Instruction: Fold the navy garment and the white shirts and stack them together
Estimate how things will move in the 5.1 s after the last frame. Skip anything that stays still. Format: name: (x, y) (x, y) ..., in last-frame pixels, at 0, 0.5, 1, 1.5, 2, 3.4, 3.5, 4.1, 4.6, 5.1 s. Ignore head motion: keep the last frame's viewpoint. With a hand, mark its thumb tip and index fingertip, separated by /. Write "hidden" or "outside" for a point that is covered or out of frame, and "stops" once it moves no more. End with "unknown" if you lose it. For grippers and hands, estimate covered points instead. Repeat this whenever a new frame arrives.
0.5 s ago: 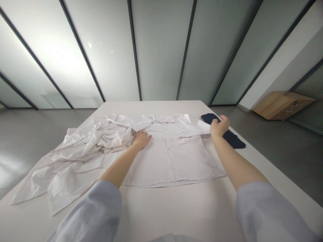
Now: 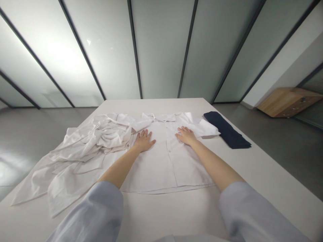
white button-up shirt: (166, 149) (166, 154) (167, 159) (166, 160) (166, 158) (167, 149) stops
left hand: (155, 141)/(151, 132) (160, 139)/(155, 131) (159, 141)/(153, 130) (157, 122)/(156, 123) (165, 137)/(160, 131) (153, 134)/(147, 128) (153, 135)/(149, 129) (153, 139)/(153, 134) (155, 137)/(154, 131) (158, 137)/(156, 130)
right hand: (176, 135)/(177, 129) (173, 133)/(176, 130) (173, 134)/(175, 131) (173, 123)/(172, 123) (168, 133)/(171, 128) (177, 136)/(181, 130) (177, 136)/(181, 130) (183, 135)/(182, 135) (203, 121)/(199, 118) (175, 131)/(172, 133)

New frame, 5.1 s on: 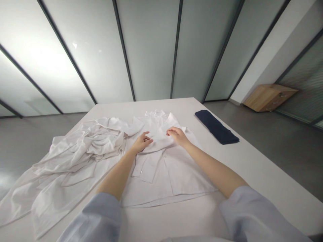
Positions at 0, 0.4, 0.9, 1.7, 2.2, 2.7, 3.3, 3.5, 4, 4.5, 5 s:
left hand: (152, 139)/(150, 133) (153, 144)/(152, 134) (150, 143)/(151, 132) (137, 163)/(143, 147) (142, 139)/(143, 135) (147, 141)/(146, 134) stops
right hand: (168, 132)/(165, 134) (181, 134)/(181, 129) (182, 132)/(183, 129) (181, 132)/(182, 129) (182, 130)/(183, 129) (177, 124)/(179, 126) (177, 118)/(178, 119) (176, 118)/(175, 117) (172, 120)/(177, 116) (178, 134)/(180, 128) (173, 134)/(174, 128)

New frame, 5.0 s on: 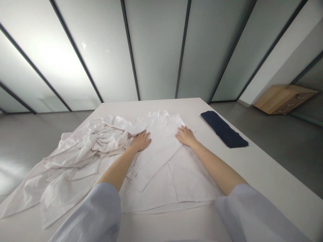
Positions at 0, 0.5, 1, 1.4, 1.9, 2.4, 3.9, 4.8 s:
left hand: (150, 140)/(149, 133) (147, 139)/(147, 134) (147, 139)/(147, 135) (146, 138)/(147, 136) (135, 133)/(133, 128) (147, 140)/(148, 136) (150, 141)/(151, 135) (149, 141)/(150, 136)
right hand: (178, 134)/(179, 128) (177, 136)/(177, 131) (177, 136)/(177, 131) (177, 136)/(177, 131) (177, 136)/(177, 131) (177, 136)/(177, 131) (166, 124)/(165, 125) (163, 121)/(158, 122)

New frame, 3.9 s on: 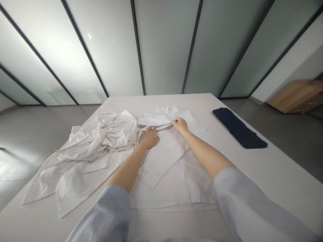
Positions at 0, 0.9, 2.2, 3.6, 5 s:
left hand: (158, 137)/(159, 132) (157, 137)/(158, 132) (149, 132)/(149, 130) (147, 120)/(148, 115) (145, 126)/(144, 127)
right hand: (174, 121)/(173, 122) (172, 117)/(167, 118) (214, 132)/(213, 129) (199, 143)/(196, 139) (200, 142)/(199, 137)

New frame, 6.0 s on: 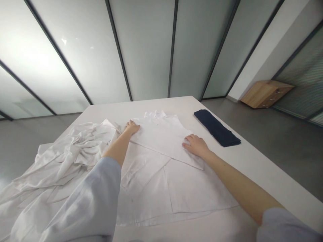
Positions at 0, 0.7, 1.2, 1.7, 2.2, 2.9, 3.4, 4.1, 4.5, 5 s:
white button-up shirt: (158, 155) (159, 155) (159, 156) (160, 159) (160, 164) (160, 175) (159, 175) (160, 172) stops
right hand: (184, 143)/(185, 140) (176, 137)/(177, 131) (175, 139)/(176, 132) (175, 142)/(176, 134) (170, 135)/(171, 130) (170, 140)/(172, 137) (166, 128)/(167, 128) (169, 121)/(167, 126) (164, 127)/(166, 122) (162, 130)/(166, 125)

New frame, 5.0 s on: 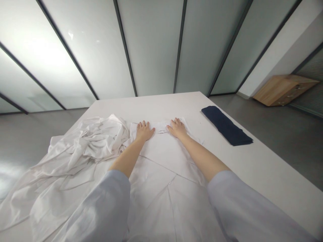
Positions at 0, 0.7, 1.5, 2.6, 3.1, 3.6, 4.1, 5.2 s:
white button-up shirt: (165, 167) (164, 160) (164, 143) (161, 139) stops
left hand: (154, 129)/(148, 122) (160, 136)/(155, 128) (157, 139)/(151, 132) (145, 145)/(144, 139) stops
right hand: (168, 126)/(171, 121) (166, 133)/(168, 130) (167, 129)/(168, 124) (177, 142)/(179, 132) (190, 137)/(186, 135) (188, 136)/(184, 133) (189, 138)/(187, 138) (179, 142)/(181, 135)

